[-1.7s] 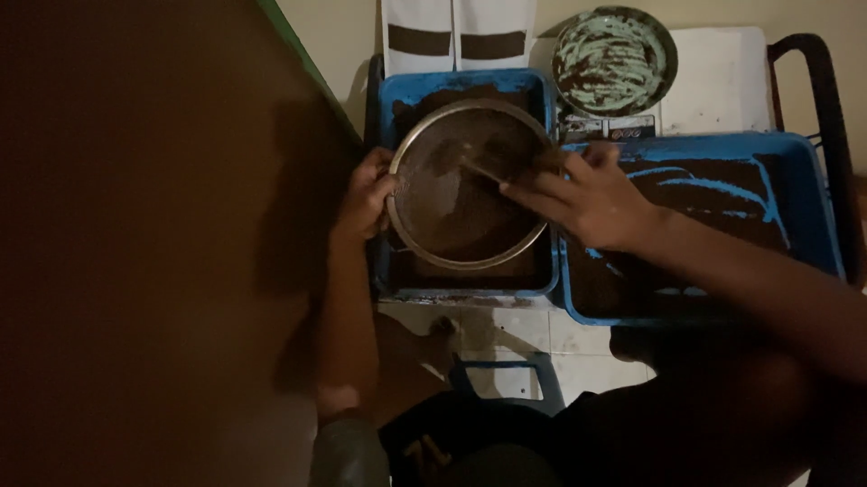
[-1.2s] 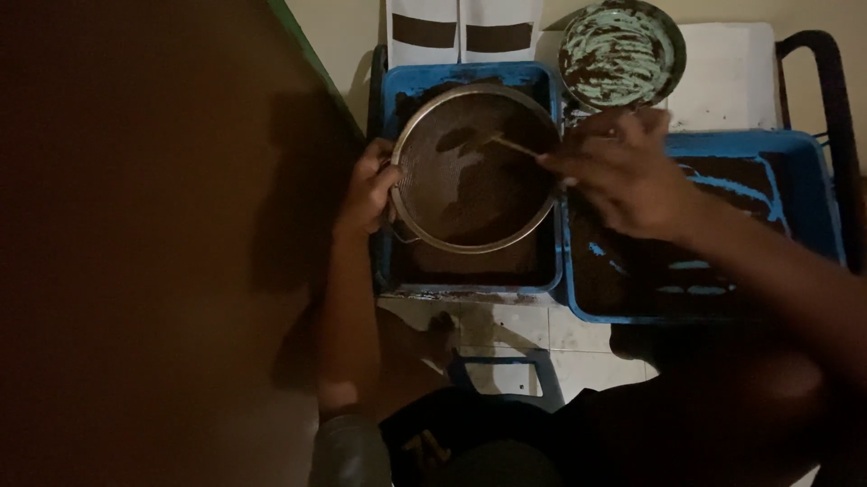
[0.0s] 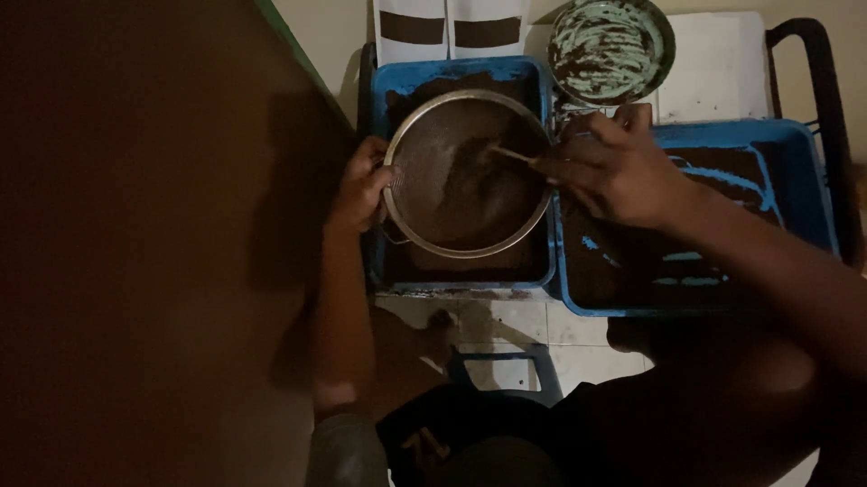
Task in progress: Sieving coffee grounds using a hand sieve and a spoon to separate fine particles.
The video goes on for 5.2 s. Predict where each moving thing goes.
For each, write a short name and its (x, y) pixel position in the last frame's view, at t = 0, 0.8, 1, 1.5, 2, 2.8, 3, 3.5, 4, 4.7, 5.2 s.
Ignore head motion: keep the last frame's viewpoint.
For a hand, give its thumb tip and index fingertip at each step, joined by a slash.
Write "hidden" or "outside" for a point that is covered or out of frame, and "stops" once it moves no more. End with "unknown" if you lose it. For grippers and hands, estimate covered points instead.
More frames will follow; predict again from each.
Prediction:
round metal mesh sieve: (467, 173) (461, 136) (460, 144) (465, 158) (465, 155) (468, 161) (468, 154) (472, 166) (468, 154) stops
metal spoon: (516, 156) (521, 184) (499, 181) (509, 140) (521, 162) (512, 147) (521, 185) (508, 151) (519, 183) (509, 151) (503, 166)
left hand: (397, 167)/(394, 156) (392, 150)/(387, 144) (388, 152)/(384, 145) (397, 164)/(392, 152) (395, 163)/(390, 152) (398, 167)/(395, 155) (394, 163)/(392, 151) stops
right hand: (546, 168)/(537, 167) (580, 187)/(563, 187) (527, 190)/(522, 194) (540, 166)/(517, 150) (559, 178)/(550, 173) (564, 169)/(530, 163) (557, 192)/(556, 195) (566, 187)/(530, 175) (562, 196)/(549, 200) (560, 173)/(526, 168) (534, 189)/(524, 181)

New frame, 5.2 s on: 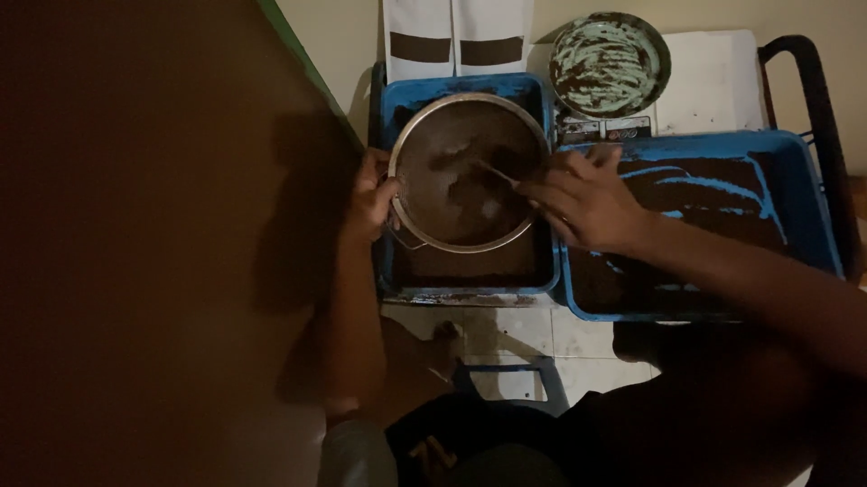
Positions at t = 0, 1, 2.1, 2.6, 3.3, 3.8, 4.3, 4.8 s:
right hand: (534, 197)/(524, 190) (537, 177)/(516, 169) (549, 204)/(544, 196) (555, 183)/(532, 175) (551, 194)/(525, 194) (553, 196)/(529, 200) (552, 207)/(524, 196) (550, 190)/(526, 189)

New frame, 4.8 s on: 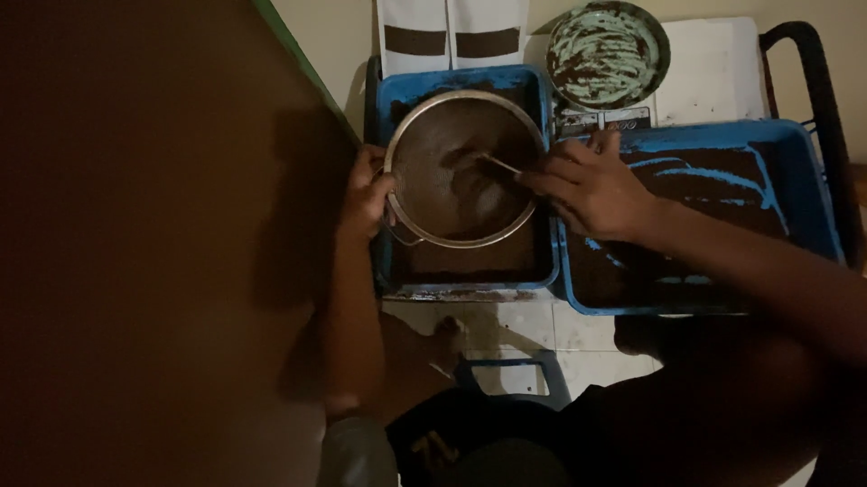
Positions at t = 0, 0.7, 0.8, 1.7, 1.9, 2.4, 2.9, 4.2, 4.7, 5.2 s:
metal spoon: (505, 166) (510, 181) (503, 164) (520, 147) (516, 182) (513, 153) (517, 136) (510, 153) stops
right hand: (548, 181)/(523, 180) (538, 186)/(515, 180) (540, 185)/(517, 178) (558, 181)/(552, 173) (537, 193)/(540, 198) (547, 160)/(534, 153) (556, 156)/(530, 139) (562, 173)/(523, 169) (554, 185)/(517, 176) (558, 176)/(522, 174)

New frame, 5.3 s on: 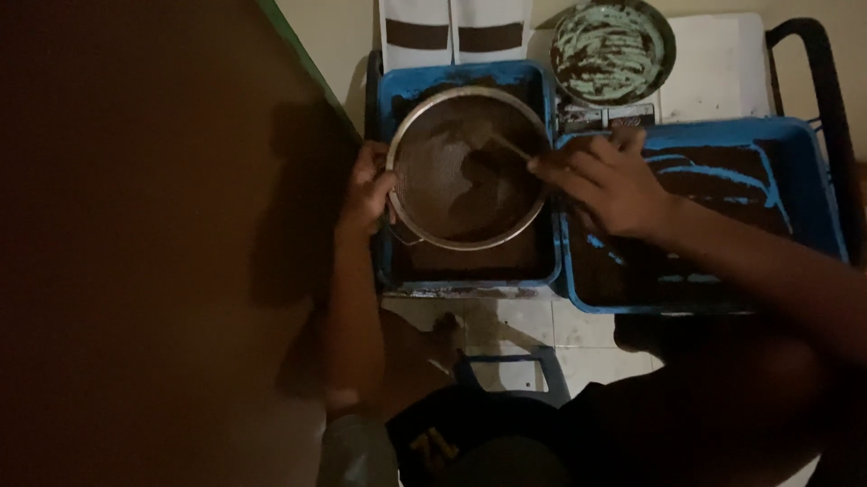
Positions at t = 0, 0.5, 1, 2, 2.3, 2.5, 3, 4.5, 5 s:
metal spoon: (515, 149) (523, 143) (515, 167) (515, 154) (517, 149) (523, 168) (516, 162) (510, 178) (527, 130)
right hand: (567, 175)/(528, 166) (570, 169)/(535, 159) (560, 178)/(535, 174) (558, 173)/(529, 167) (564, 173)/(536, 162) (563, 183)/(547, 182) (556, 185)/(538, 171) (551, 194)/(534, 190) (594, 139)/(567, 138)

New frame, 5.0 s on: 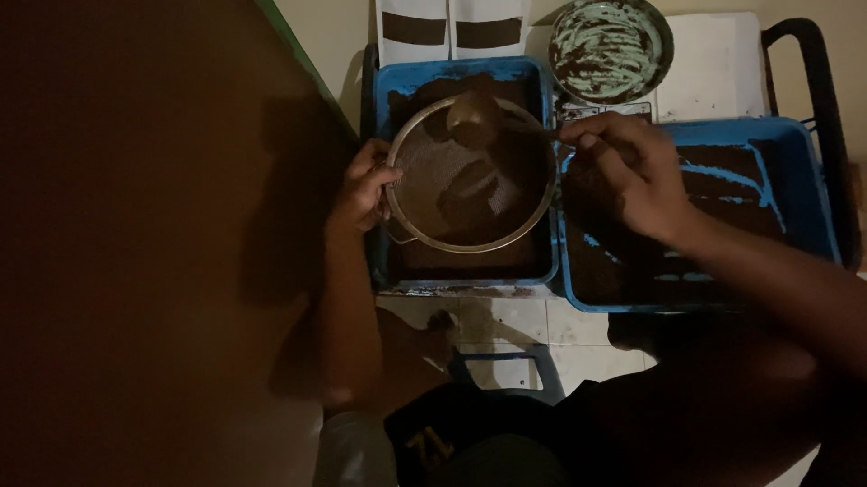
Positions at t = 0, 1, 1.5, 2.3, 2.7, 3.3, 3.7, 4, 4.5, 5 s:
round metal mesh sieve: (470, 173) (468, 158) (463, 146) (461, 145) (449, 130) (465, 147) (496, 153) (500, 157) (490, 167) (487, 179)
metal spoon: (526, 129) (528, 152) (522, 187) (543, 136) (572, 109) (665, 99) (659, 126) (636, 150) (649, 83) (549, 162)
left hand: (399, 169)/(396, 158) (392, 162)/(388, 150) (390, 157)/(384, 146) (389, 159)/(381, 147) (419, 195)/(390, 170) (496, 222)/(435, 217) (518, 230)/(455, 216) (516, 234)/(452, 218) (479, 239)/(434, 213) (455, 254)/(423, 218)
right hand: (592, 138)/(565, 137) (576, 177)/(558, 169) (573, 194)/(559, 193) (588, 162)/(564, 136) (626, 130)/(605, 115) (742, 96)/(707, 108) (701, 111)/(679, 126) (670, 129)/(654, 143) (716, 98)/(699, 70) (602, 180)/(591, 149)

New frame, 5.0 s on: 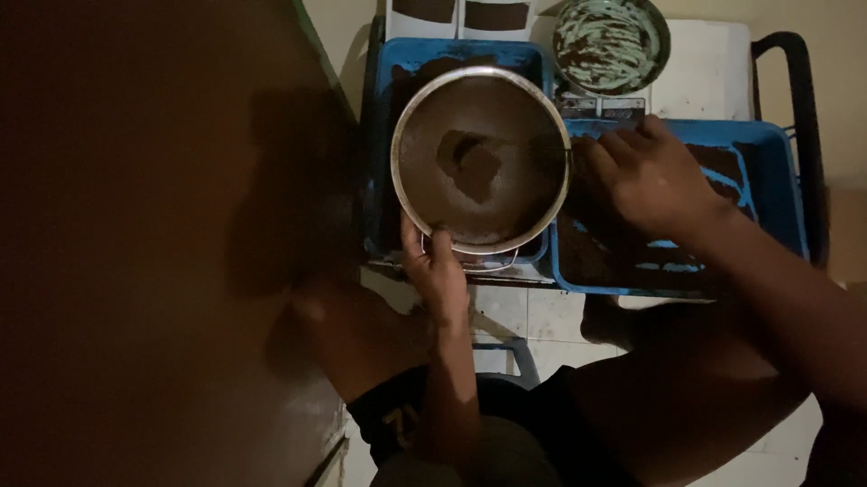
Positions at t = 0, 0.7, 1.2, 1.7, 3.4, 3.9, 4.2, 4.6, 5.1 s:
round metal mesh sieve: (481, 160) (472, 155) (471, 160) (473, 163) (447, 43) (464, 53) (466, 56) (463, 53) (457, 53)
metal spoon: (545, 146) (544, 136) (547, 141) (553, 143) (637, 75) (595, 99) (579, 109) (598, 104) (597, 106)
left hand: (444, 235)/(413, 197) (442, 225)/(418, 194) (440, 230)/(413, 200) (443, 233)/(418, 202) (381, 94)/(382, 83) (402, 107)/(400, 72) (406, 110)/(406, 80) (403, 112)/(395, 67) (403, 114)/(387, 65)
right hand: (596, 168)/(588, 135) (604, 173)/(604, 146) (596, 171)/(602, 155) (608, 173)/(609, 152) (663, 122)/(644, 125) (608, 143)/(587, 130) (597, 148)/(582, 145) (606, 142)/(589, 138) (600, 149)/(582, 137)

